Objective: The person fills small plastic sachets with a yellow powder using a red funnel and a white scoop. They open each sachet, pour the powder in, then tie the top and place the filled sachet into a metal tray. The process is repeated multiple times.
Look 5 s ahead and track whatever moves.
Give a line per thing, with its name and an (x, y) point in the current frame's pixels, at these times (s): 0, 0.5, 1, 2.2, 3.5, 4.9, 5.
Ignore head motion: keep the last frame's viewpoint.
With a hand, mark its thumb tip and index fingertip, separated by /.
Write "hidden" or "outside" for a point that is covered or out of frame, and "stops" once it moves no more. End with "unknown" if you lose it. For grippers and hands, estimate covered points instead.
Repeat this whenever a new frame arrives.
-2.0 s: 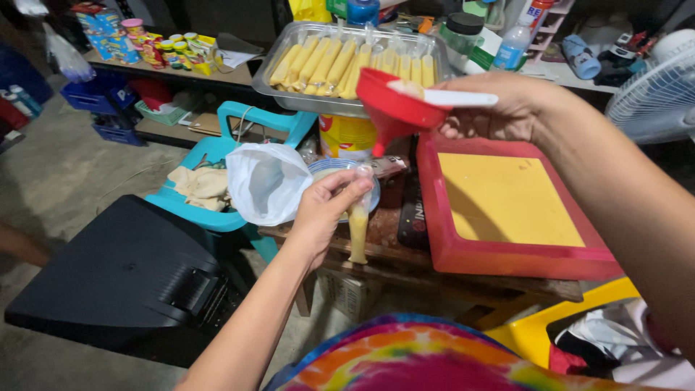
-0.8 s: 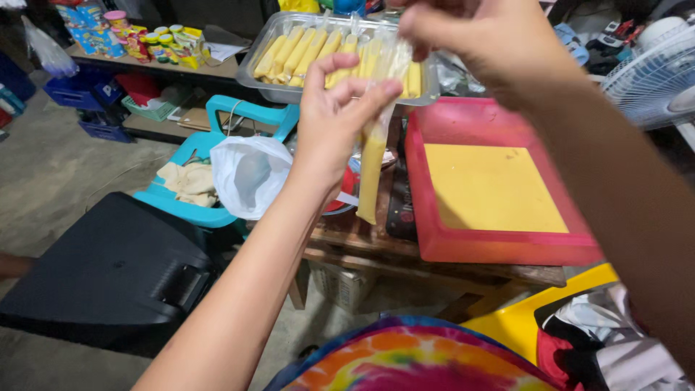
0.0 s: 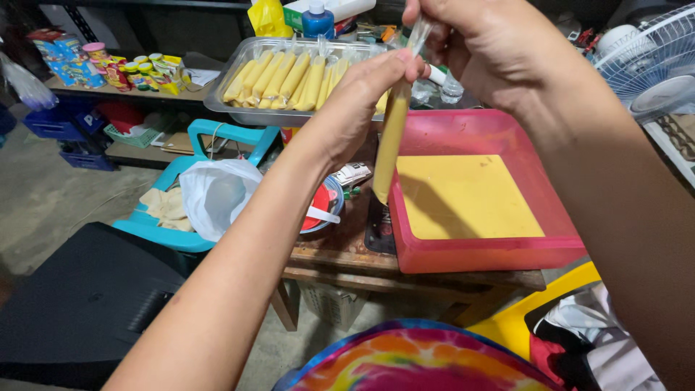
yellow filled sachet: (392, 136) (409, 122) (398, 133) (397, 150) (339, 87) (365, 73) (362, 76)
left hand: (405, 58)/(412, 84) (425, 23)/(439, 41) (357, 81)/(354, 81) (354, 104)/(360, 110) outside/(389, 15) (368, 25)/(373, 31) (366, 29)/(368, 36)
right hand: outside/(423, 13) outside/(442, 4) (440, 136)/(413, 141) (414, 181)/(426, 166) (368, 10)/outside (366, 9)/(368, 5) (368, 22)/(369, 15)

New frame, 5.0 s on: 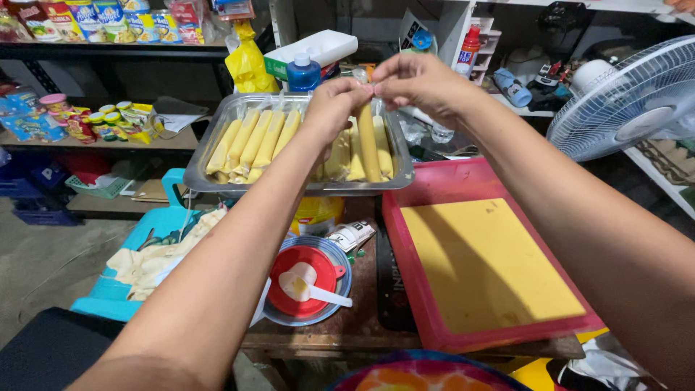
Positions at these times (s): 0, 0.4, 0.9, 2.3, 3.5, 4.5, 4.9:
right hand: (375, 87)/(373, 77) (373, 99)/(377, 95) (380, 95)/(382, 92) (374, 91)/(377, 101) (384, 92)/(386, 98) (383, 95)/(379, 95) (380, 93)/(382, 92)

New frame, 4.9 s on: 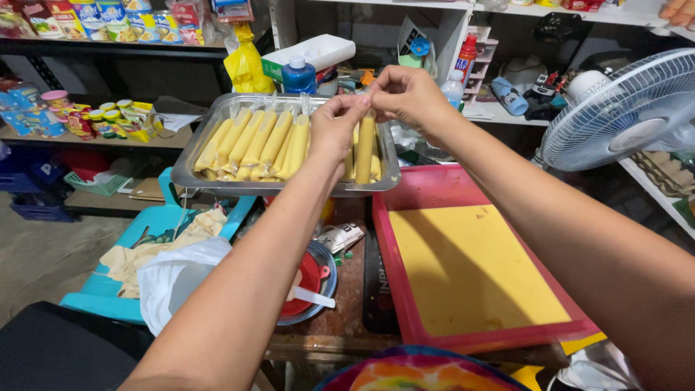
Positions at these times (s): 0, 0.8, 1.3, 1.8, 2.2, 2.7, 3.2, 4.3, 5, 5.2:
yellow filled sachet: (365, 147) (366, 150) (366, 152) (362, 152) (362, 154) (364, 152) (361, 155) (363, 113) (355, 142) (351, 143)
left hand: (366, 101)/(365, 100) (374, 107)/(368, 100) (381, 109)/(367, 102) (374, 105)/(364, 99) (378, 112)/(361, 103) (378, 103)/(364, 98) (379, 100)/(365, 104) (378, 122)/(370, 112) (284, 125)/(271, 114) (267, 148)/(239, 132)
right hand: (370, 99)/(372, 98) (375, 87)/(377, 88) (368, 91)/(366, 95) (374, 68)/(386, 92) (365, 91)/(365, 104) (372, 75)/(382, 94) (375, 76)/(385, 93) (384, 72)/(377, 103) (345, 150)/(354, 151) (335, 154)/(350, 136)

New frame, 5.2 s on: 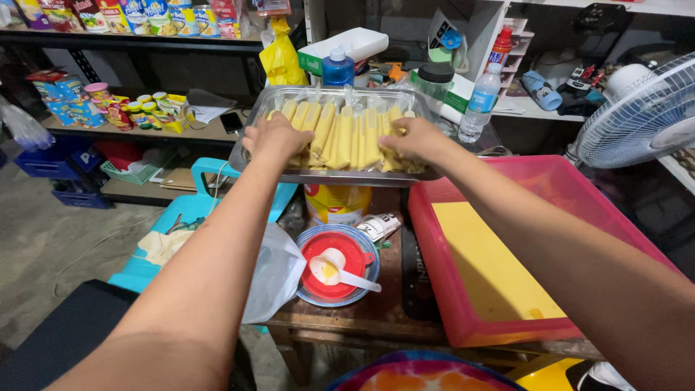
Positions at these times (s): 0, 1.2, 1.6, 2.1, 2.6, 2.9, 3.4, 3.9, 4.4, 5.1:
yellow filled sachet: (393, 133) (389, 131) (394, 134) (370, 125) (351, 132) hidden hidden hidden hidden hidden
yellow filled sachet: hidden hidden hidden hidden hidden (345, 125) (390, 94) (396, 120) (384, 122) hidden
yellow filled sachet: hidden hidden hidden hidden hidden (317, 120) (317, 107) (348, 105) (372, 112) hidden
left hand: (310, 136)/(282, 120) (383, 138)/(354, 129) (361, 122)/(333, 121) (326, 124)/(304, 122) (322, 128)/(317, 122) (324, 139)/(304, 126) (315, 110)/(317, 121) (338, 109)/(332, 111) (344, 122)/(325, 111) (307, 149)/(293, 117)
right hand: (377, 143)/(391, 125) (390, 134)/(393, 130) (389, 132)/(389, 134) (371, 128)/(373, 120) (336, 147)/(337, 133) (345, 145)/(351, 121) (396, 105)/(385, 108) (407, 117)/(392, 120) (377, 123)/(379, 116) (369, 131)/(373, 130)

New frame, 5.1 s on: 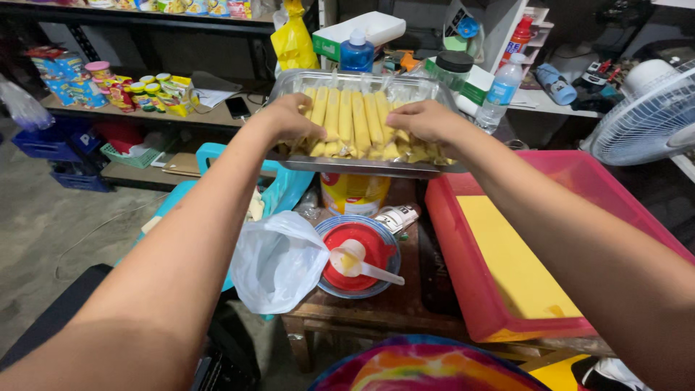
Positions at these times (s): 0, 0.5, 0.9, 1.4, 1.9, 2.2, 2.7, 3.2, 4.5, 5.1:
white scoop: (359, 265) (359, 265) (359, 265) (350, 267) (387, 242) (530, 207) (505, 242) (531, 230) (602, 229) (631, 279)
left hand: (324, 139)/(308, 104) (364, 150)/(367, 119) (352, 124)/(341, 97) (259, 223)/(250, 197) (316, 202)/(298, 179) (283, 222)/(233, 203) (302, 232)/(242, 226) (307, 206)/(249, 197) (509, 232)/(490, 234) (524, 229)/(500, 230)
right hand: (391, 122)/(393, 121) (401, 128)/(422, 144) (406, 127)/(426, 111) (378, 275)/(400, 274) (429, 258)/(422, 266) (575, 237)/(570, 256) (532, 249)/(541, 250) (550, 241)/(557, 241) (626, 240)/(632, 234) (663, 279)/(657, 270)

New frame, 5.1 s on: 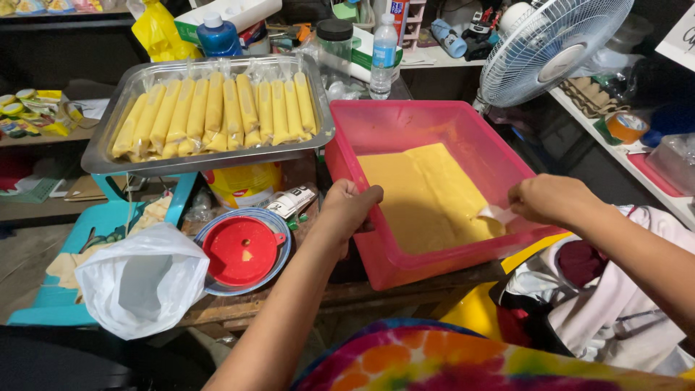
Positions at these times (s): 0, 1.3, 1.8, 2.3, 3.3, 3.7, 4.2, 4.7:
white scoop: (494, 216) (365, 172) (390, 188) (444, 111) (245, 204) (217, 274) (213, 271) (209, 268)
white plastic bag: (142, 279) (142, 279) (142, 279) (142, 279) (142, 279) (166, 274) (169, 253) (123, 248)
left hand: (380, 192)/(363, 196) (360, 223)/(343, 229) (354, 224)/(321, 179) (348, 220)/(324, 174) (147, 207)/(115, 159) (111, 263)/(31, 231) (103, 258)/(94, 246) (70, 195)/(77, 178)
right hand: (517, 210)/(514, 203) (380, 178)/(389, 176) (411, 192)/(416, 188) (472, 142)/(478, 140) (312, 200)/(318, 199) (259, 266)/(269, 249) (175, 266)/(187, 230) (78, 233)/(73, 196)

